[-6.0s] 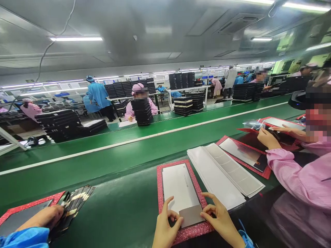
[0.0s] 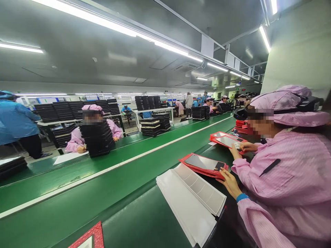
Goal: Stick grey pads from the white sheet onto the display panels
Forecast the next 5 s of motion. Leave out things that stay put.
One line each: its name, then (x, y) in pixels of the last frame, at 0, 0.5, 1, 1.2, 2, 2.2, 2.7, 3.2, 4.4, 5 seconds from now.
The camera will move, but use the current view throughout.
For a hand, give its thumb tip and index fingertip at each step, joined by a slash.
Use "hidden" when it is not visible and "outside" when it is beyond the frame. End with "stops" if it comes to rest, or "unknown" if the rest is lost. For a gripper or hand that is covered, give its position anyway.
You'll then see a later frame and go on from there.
display panel on red bubble wrap: (204, 163) (204, 163) (204, 163) (204, 163) outside outside outside stops
right hand: (220, 170)/(220, 173) (215, 148)/(213, 148) (192, 132)/(191, 134) (177, 158)/(178, 157) (199, 222)/(198, 216) (204, 200)/(201, 198) (204, 195)/(204, 194) (193, 215)/(189, 213) (198, 229)/(196, 225) (199, 223)/(196, 220)

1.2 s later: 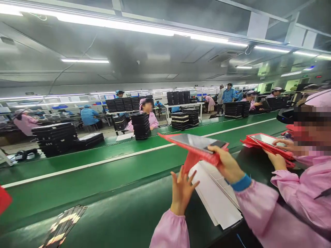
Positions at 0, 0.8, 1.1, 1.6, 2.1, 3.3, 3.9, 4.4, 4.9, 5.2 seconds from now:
display panel on red bubble wrap: (194, 143) (170, 214) stops
grey pad: hidden hidden hidden hidden hidden (221, 202) (220, 203) (248, 176) (191, 217) (187, 221)
white sheet of grey pads: (215, 196) (215, 196) (215, 196) (210, 192) (208, 188) (210, 187) (210, 188) stops
left hand: (172, 173)/(185, 166) (147, 188)/(138, 183) (144, 189)/(136, 185) (141, 198)/(135, 193) unknown
right hand: (208, 147)/(209, 147) (222, 207)/(221, 202) (229, 193)/(227, 191) (230, 189)/(230, 188) (217, 199)/(213, 197) (221, 211)/(219, 208) (222, 207)/(219, 205) (248, 176)/(249, 171) (199, 228)/(195, 221) (192, 237)/(189, 228)

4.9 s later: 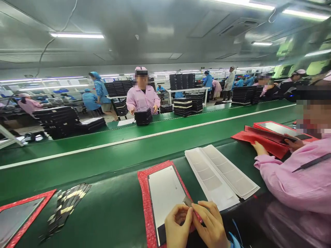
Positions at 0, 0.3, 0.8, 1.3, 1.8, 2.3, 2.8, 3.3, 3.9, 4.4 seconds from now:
grey pad: (188, 203) (184, 206) (177, 208) (179, 213) (180, 215) (181, 218) stops
left hand: (193, 208)/(191, 211) (183, 207)/(179, 216) (176, 216)/(169, 225) (176, 220)/(170, 229) (174, 221)/(169, 228) (174, 221)/(169, 224) (174, 222)/(170, 222) (174, 222)/(171, 223) (174, 223)/(169, 222) (174, 225)/(169, 222)
right hand: (196, 214)/(192, 207) (189, 221)/(185, 213) (191, 201)/(193, 192) (187, 209)/(187, 198) (190, 207)/(188, 200) (191, 209)/(188, 203) (194, 211)/(190, 194) (194, 212)/(190, 197) (195, 212)/(190, 201) (195, 212)/(189, 202)

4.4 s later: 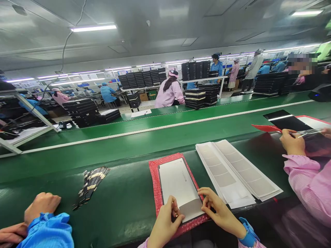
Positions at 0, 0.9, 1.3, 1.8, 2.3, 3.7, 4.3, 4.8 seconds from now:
display panel on red bubble wrap: (178, 188) (178, 188) (178, 188) (178, 188) (178, 188) (174, 195) (152, 190) (136, 187)
left hand: (182, 214)/(178, 211) (182, 215)/(178, 207) (182, 215)/(178, 207) (180, 214)/(175, 208) (188, 223)/(191, 209) (153, 192)/(153, 198) unknown
right hand: (204, 206)/(199, 195) (204, 206)/(198, 195) (204, 205)/(198, 194) (208, 202)/(204, 189) (190, 233)/(186, 207) (198, 223)/(194, 211) (233, 191)/(231, 183) (223, 181)/(222, 174)

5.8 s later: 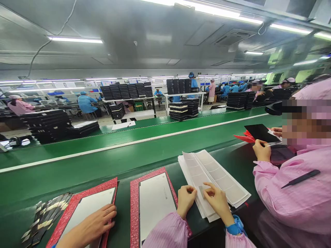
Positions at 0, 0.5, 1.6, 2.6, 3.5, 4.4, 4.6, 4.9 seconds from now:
grey pad: (205, 191) (236, 170) (172, 197) (169, 233) stops
left hand: (196, 190)/(197, 192) (193, 191)/(194, 194) (166, 201)/(169, 204) (159, 238)/(154, 218) (158, 237)/(153, 218) (158, 238)/(153, 218) (159, 238)/(153, 218) (155, 240)/(146, 219)
right hand: (206, 189)/(204, 183) (233, 168)/(235, 160) (175, 202)/(179, 186) (181, 224)/(178, 207) (182, 226)/(177, 211) (182, 228)/(178, 213) (182, 228)/(177, 213) (183, 228)/(179, 210)

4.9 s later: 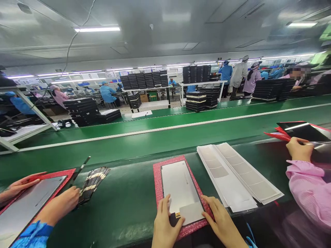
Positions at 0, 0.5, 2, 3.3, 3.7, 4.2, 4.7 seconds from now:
white sheet of grey pads: (223, 177) (223, 177) (223, 177) (217, 167) (216, 168) (216, 169) (218, 171)
left hand: (180, 216)/(171, 197) (189, 221)/(190, 208) (167, 201)/(168, 192) (205, 141)/(205, 142) (205, 141)/(206, 145) (205, 145)/(206, 147) (205, 146)/(207, 146)
right hand: (207, 211)/(203, 195) (193, 230)/(191, 210) (163, 185)/(158, 178) (279, 129)/(278, 120) (251, 156)/(253, 150) unknown

